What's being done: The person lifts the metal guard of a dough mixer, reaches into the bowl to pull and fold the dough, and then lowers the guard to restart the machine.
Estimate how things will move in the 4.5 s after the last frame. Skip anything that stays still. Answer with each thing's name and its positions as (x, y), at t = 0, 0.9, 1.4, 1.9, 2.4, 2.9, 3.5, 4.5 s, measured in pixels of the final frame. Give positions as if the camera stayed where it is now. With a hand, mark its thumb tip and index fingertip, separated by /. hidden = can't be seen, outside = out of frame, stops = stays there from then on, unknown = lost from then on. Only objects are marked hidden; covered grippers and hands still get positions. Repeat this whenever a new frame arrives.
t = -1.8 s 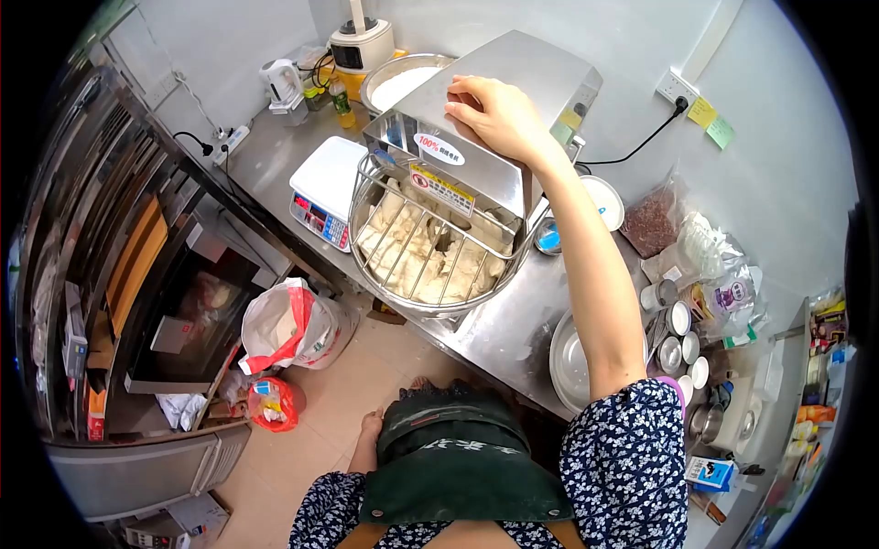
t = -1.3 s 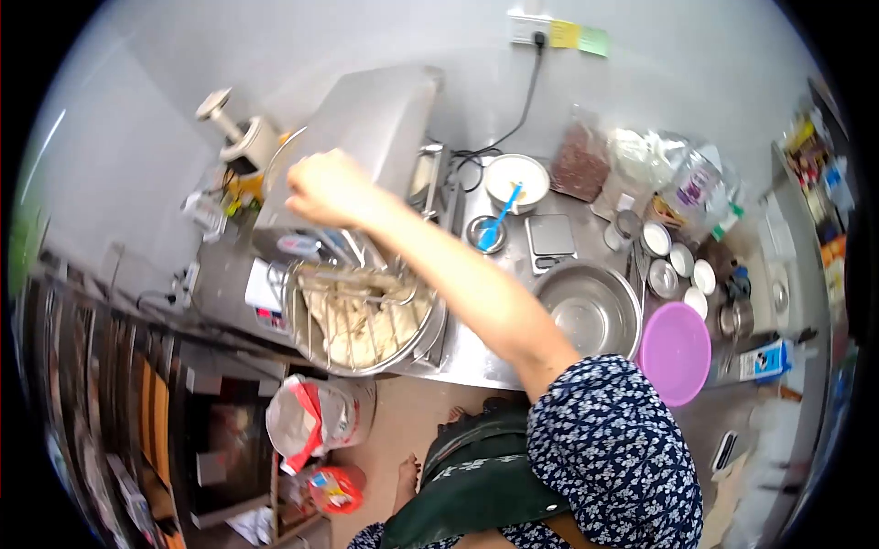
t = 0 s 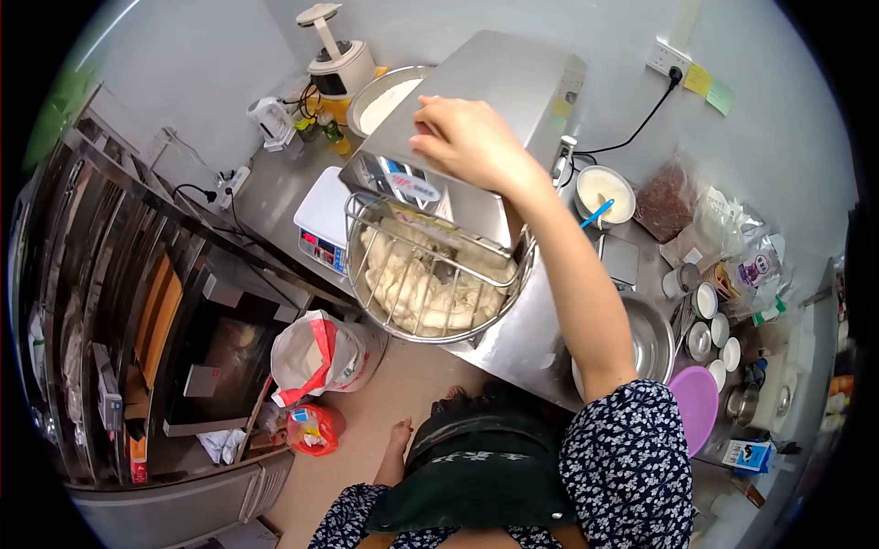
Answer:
left hand: (410, 414)/(411, 420) (407, 413)/(409, 420) (409, 416)/(411, 426) (388, 395)/(391, 402) (387, 405)/(392, 414) stops
right hand: (416, 141)/(432, 132) (411, 140)/(427, 124) (410, 140)/(426, 127) (414, 139)/(423, 116) (419, 137)/(424, 112) (416, 138)/(426, 113) (414, 138)/(425, 118) (413, 138)/(427, 123)

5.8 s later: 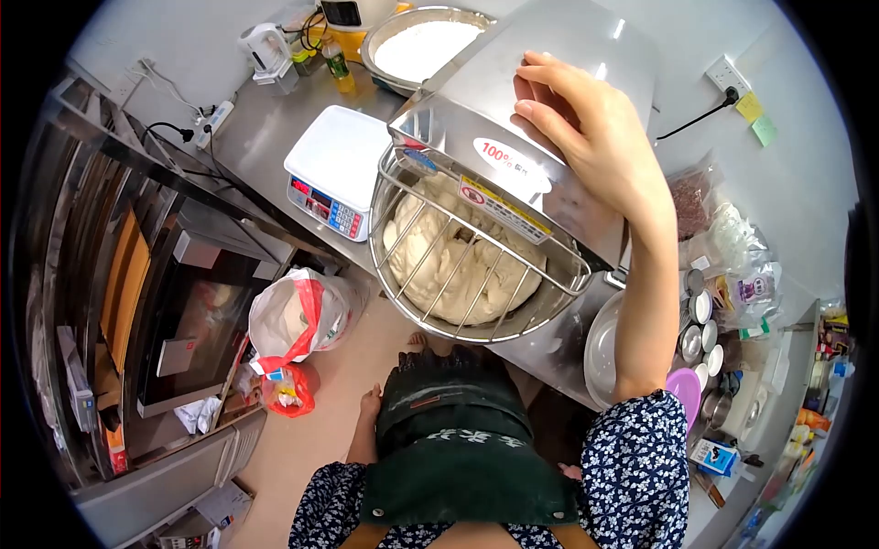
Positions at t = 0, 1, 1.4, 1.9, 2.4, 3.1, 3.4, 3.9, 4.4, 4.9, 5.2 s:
right hand: (524, 106)/(541, 93) (535, 121)/(510, 76) (517, 115)/(511, 77) (519, 109)/(516, 71) (519, 109)/(519, 74) (520, 111)/(524, 79) (522, 109)/(527, 79) stops

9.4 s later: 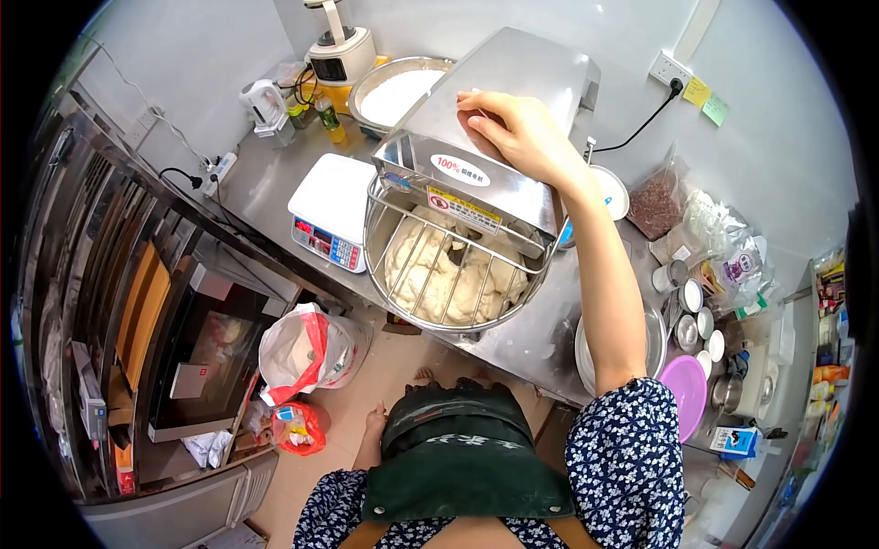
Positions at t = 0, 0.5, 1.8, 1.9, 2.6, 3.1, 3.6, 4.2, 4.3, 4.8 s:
left hand: (381, 397)/(384, 408) (381, 395)/(385, 407) (379, 396)/(385, 407) (379, 396)/(385, 407) (388, 392)/(392, 405) (406, 409)/(413, 420) (402, 425)/(409, 430) (390, 468)/(401, 475) (391, 472)/(400, 480) (382, 425)/(383, 425)

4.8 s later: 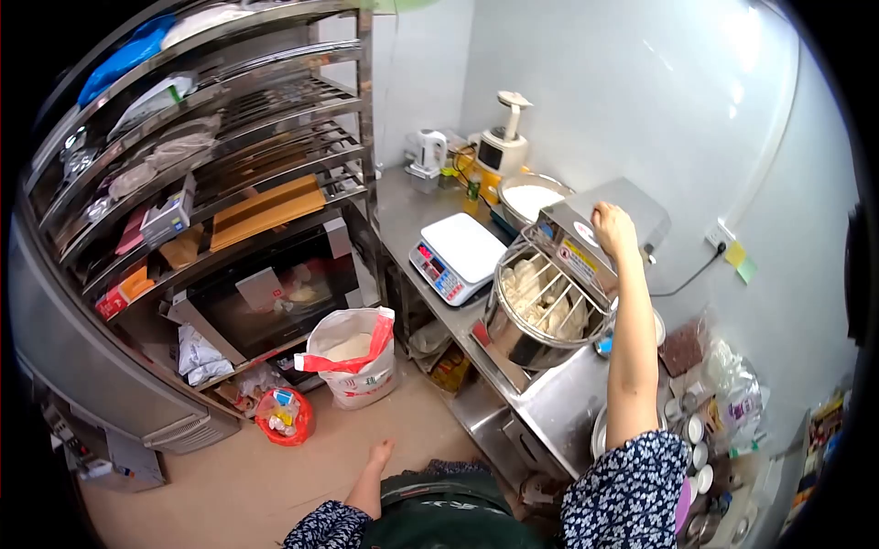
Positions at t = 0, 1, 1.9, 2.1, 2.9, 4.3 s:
left hand: (393, 438)/(390, 441) (384, 469)/(375, 474) stops

